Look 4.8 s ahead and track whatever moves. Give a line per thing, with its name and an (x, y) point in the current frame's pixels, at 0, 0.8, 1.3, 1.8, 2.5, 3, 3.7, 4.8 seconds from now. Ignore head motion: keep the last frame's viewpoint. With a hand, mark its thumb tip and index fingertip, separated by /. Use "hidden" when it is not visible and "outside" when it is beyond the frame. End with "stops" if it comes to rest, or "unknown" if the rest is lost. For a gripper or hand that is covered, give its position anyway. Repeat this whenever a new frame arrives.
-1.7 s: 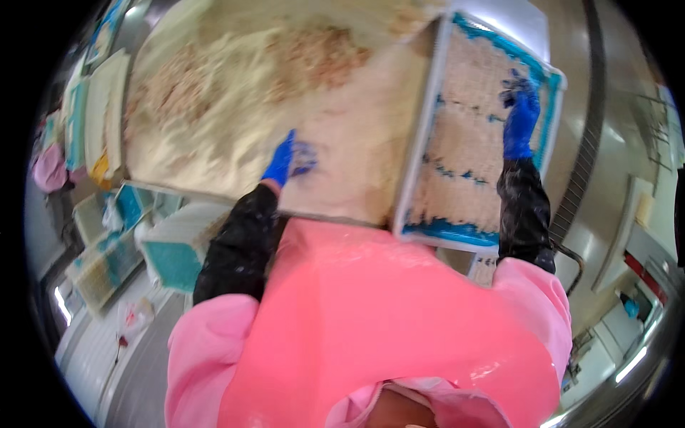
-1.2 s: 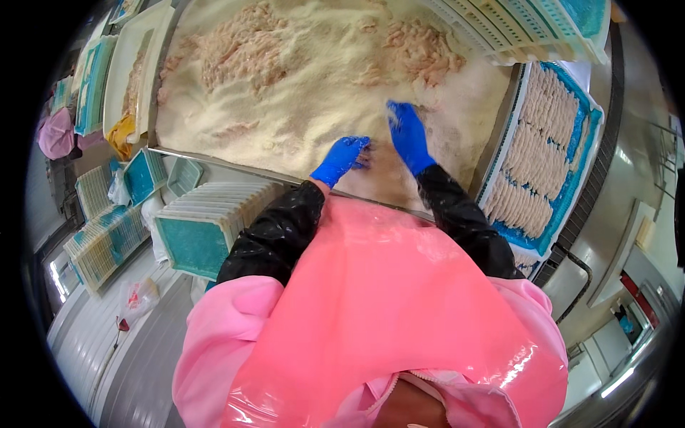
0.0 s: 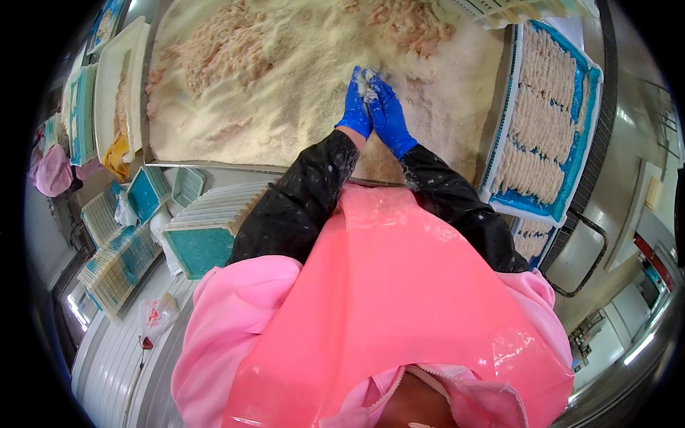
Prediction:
breaded chicken strip: (367, 86) (366, 128) (378, 118) (567, 146) (574, 141) (561, 155) (561, 154) hidden
left hand: (356, 72)/(376, 69) (361, 102)/(382, 99) (352, 113)/(379, 120) (352, 107)/(371, 123) (343, 104)/(353, 120) (343, 103)/(352, 119) (344, 105)/(352, 120) (347, 107)/(361, 120)
right hand: (373, 96)/(374, 77) (365, 120)/(367, 98) (390, 124)/(387, 119) (573, 153)/(566, 150) (583, 152)/(579, 151) (568, 155)/(571, 153) (570, 146)/(571, 145) (576, 151)/(576, 154)

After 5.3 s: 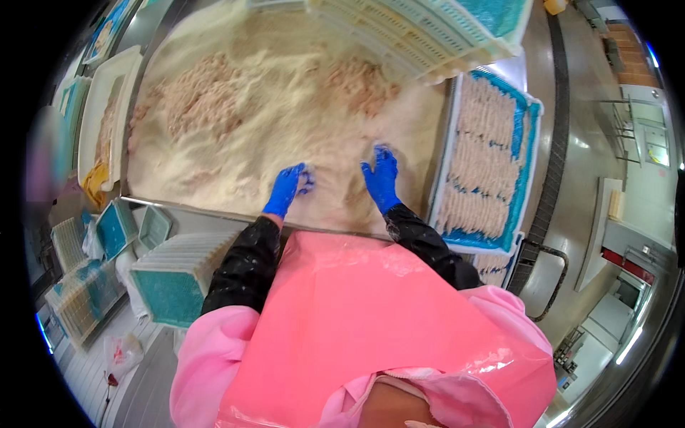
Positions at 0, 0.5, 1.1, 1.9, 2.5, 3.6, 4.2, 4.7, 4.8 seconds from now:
breaded chicken strip: hidden (402, 98) (389, 111) (324, 165) (366, 170) hidden hidden hidden hidden
breaded chicken strip: hidden hidden hidden hidden hidden hidden hidden (360, 161) (352, 181)
left hand: (304, 167)/(312, 172) (307, 161)/(314, 173) (308, 161)/(316, 173) (323, 142)/(339, 141) (332, 156)/(352, 160) (319, 163)/(322, 160) (306, 163)/(314, 165) stops
right hand: (368, 166)/(375, 148) (395, 100)/(403, 96) (397, 110)/(397, 102) (328, 163)/(335, 146) (378, 173)/(373, 168) (489, 200)/(492, 193) (382, 142)/(383, 131) (360, 173)/(358, 174) (353, 190)/(355, 187)

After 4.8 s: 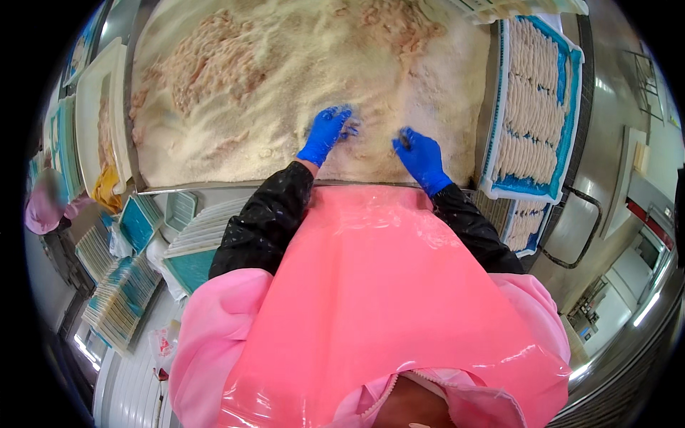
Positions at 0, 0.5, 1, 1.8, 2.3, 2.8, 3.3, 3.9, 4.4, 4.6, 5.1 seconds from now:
breaded chicken strip: (401, 126) (388, 96) (361, 114) (499, 115) (558, 73) (549, 58) (552, 65) hidden hidden hidden hidden
breaded chicken strip: hidden hidden hidden hidden hidden hidden hidden (410, 72) (419, 74) (396, 115) (383, 122)
left hand: (350, 111)/(357, 109) (378, 64)/(385, 59) (360, 104)/(380, 98) (352, 102)/(373, 122) (348, 99)/(365, 118) (346, 100)/(364, 123) (340, 100)/(356, 119) (357, 97)/(375, 114) (358, 109)/(372, 117) (359, 111)/(372, 117) (372, 102)/(371, 93)
right hand: (403, 136)/(404, 133) (397, 89)/(404, 74) (361, 125)/(365, 101) (513, 115)/(499, 113) (563, 64)/(566, 65) (552, 45)/(552, 46) (552, 86)/(551, 84) (412, 111)/(421, 92) (416, 78)/(421, 70) (396, 116)/(398, 114) (396, 108)/(398, 92)

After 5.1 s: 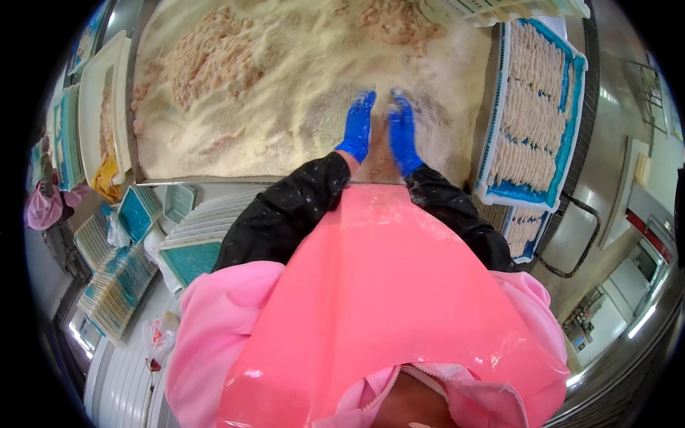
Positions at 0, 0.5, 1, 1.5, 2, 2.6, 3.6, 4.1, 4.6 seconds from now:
breaded chicken strip: (381, 123) (363, 114) (350, 99) (330, 93) (356, 102) (379, 119) (423, 129) (462, 122) (498, 130)
small chicken piece: hidden hidden (423, 61) (405, 110) (409, 109) hidden hidden hidden hidden
left hand: (371, 102)/(371, 93) (343, 87)/(370, 86) (359, 100)/(361, 93) (326, 79)/(334, 69) (347, 84)/(367, 77) (371, 97)/(375, 82) (424, 109)/(430, 86) (464, 124)/(460, 95) (485, 114)/(496, 97)
right hand: (394, 109)/(397, 94) (406, 77)/(417, 61) (423, 67)/(425, 53) (411, 114)/(410, 113) (407, 116)/(414, 106) (387, 130)/(396, 118) (437, 129)/(442, 107) (493, 133)/(481, 98) (523, 144)/(512, 108)

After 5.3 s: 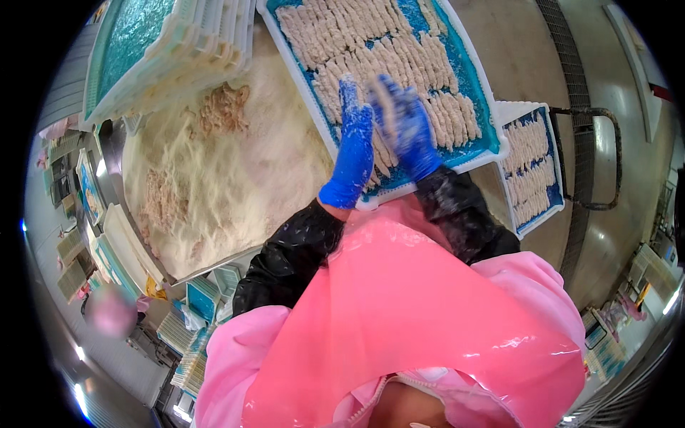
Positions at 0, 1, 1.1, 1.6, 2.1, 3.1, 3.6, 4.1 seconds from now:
breaded chicken strip: hidden hidden hidden (270, 84) (255, 146) (260, 193) (293, 177) (467, 47)
left hand: (356, 112)/(351, 95) (264, 193)/(261, 178) (257, 193)/(251, 177) (242, 182)/(245, 173) (244, 180)/(247, 170) (252, 169)/(264, 156) (252, 180)/(273, 172) (253, 176)/(273, 173)
right hand: (402, 95)/(385, 77) (293, 160)/(281, 144) (286, 161)/(274, 146) (264, 83)/(277, 73) (249, 140)/(252, 137) (257, 196)/(249, 177) (293, 167)/(289, 167) (472, 52)/(477, 40)

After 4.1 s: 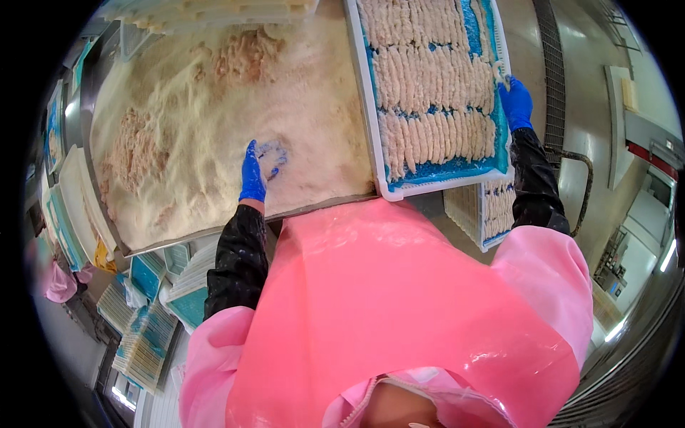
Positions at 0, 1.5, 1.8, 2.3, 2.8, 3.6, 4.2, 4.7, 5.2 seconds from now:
breaded chicken strip: hidden (286, 46) (292, 49) (284, 137) (294, 155) (247, 145) (223, 139) (204, 143) (215, 145)
breaded chicken strip: hidden hidden hidden hidden hidden hidden (289, 89) (286, 116) (296, 144)
left hand: (255, 141)/(277, 144) (251, 152)/(263, 152) (253, 154)/(263, 153) (248, 153)/(260, 152) (261, 146)/(259, 136) (242, 149)/(254, 138) (224, 140)/(228, 130) (209, 142)/(208, 131) (212, 141)/(218, 130)
right hand: (504, 83)/(510, 75) (287, 46)/(304, 41) (297, 39)/(295, 39) (284, 143)/(294, 140) (308, 138)/(308, 124) (289, 72)/(294, 55) (287, 84)/(301, 76) (294, 128)/(293, 136) (299, 98)/(298, 89)

